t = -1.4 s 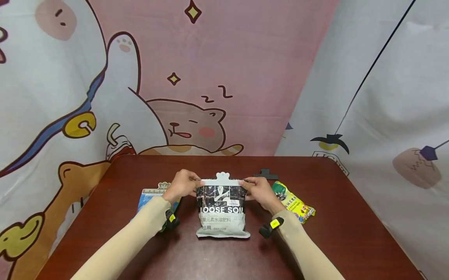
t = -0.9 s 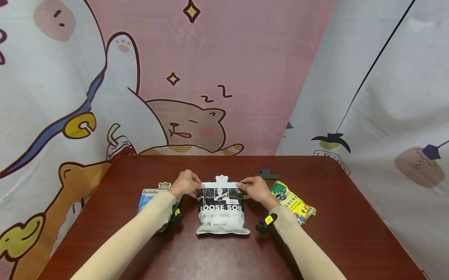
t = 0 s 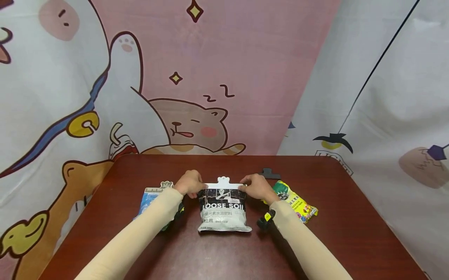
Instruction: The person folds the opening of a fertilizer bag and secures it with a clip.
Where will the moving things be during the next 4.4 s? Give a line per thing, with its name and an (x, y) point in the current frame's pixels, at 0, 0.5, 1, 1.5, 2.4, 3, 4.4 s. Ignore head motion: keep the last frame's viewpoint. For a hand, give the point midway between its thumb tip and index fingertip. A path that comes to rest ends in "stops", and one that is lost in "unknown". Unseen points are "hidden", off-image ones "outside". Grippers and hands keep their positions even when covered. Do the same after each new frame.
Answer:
left hand: (210, 188) (214, 178) (231, 176) (255, 185) (270, 200) (274, 205) (275, 193)
right hand: (244, 187) (247, 180) (263, 174) (284, 167) (295, 167) (285, 183) (293, 174)

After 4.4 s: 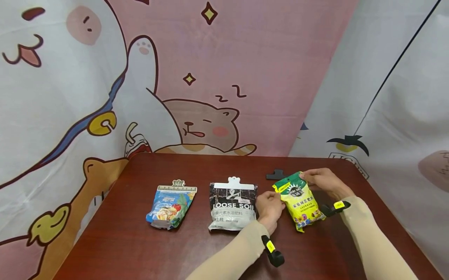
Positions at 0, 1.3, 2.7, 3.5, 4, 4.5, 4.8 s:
right hand: (305, 176) (320, 182) (316, 187) (314, 190) (312, 193) stops

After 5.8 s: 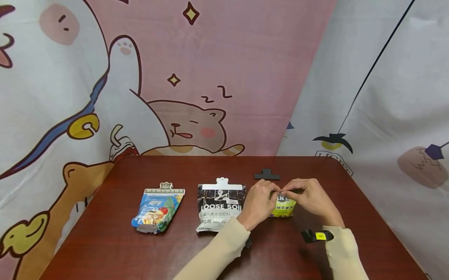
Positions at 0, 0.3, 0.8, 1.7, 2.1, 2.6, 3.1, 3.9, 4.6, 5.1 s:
left hand: (284, 192) (284, 192) (282, 193) (277, 194) (275, 194) (270, 193) stops
right hand: (287, 194) (288, 194) (292, 194) (295, 194) (299, 195) (300, 194) (300, 194) (295, 182) (289, 175) (279, 175)

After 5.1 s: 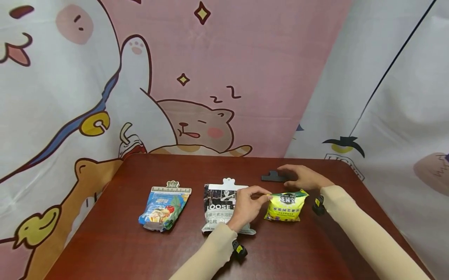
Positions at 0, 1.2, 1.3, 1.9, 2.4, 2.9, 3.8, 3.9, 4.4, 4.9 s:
black bag clip: (274, 177) (274, 177) (274, 176) (275, 178) (277, 178) (281, 175) (289, 180) (289, 180) (291, 180) (293, 182)
right hand: (287, 177) (279, 176) (279, 176) (281, 175) (281, 176) (288, 173) (296, 176) (297, 176) (300, 177) (302, 178)

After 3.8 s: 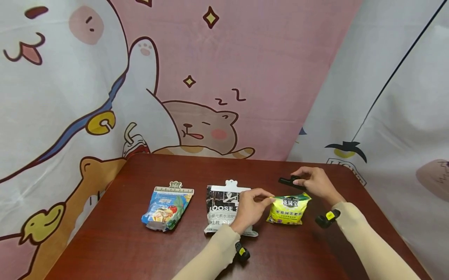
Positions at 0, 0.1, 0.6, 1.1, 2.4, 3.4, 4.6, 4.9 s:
black bag clip: (292, 183) (293, 183) (295, 183) (297, 185) (291, 193) stops
right hand: (299, 179) (300, 179) (302, 180) (305, 182) (299, 189) (294, 193) (307, 189) (308, 198)

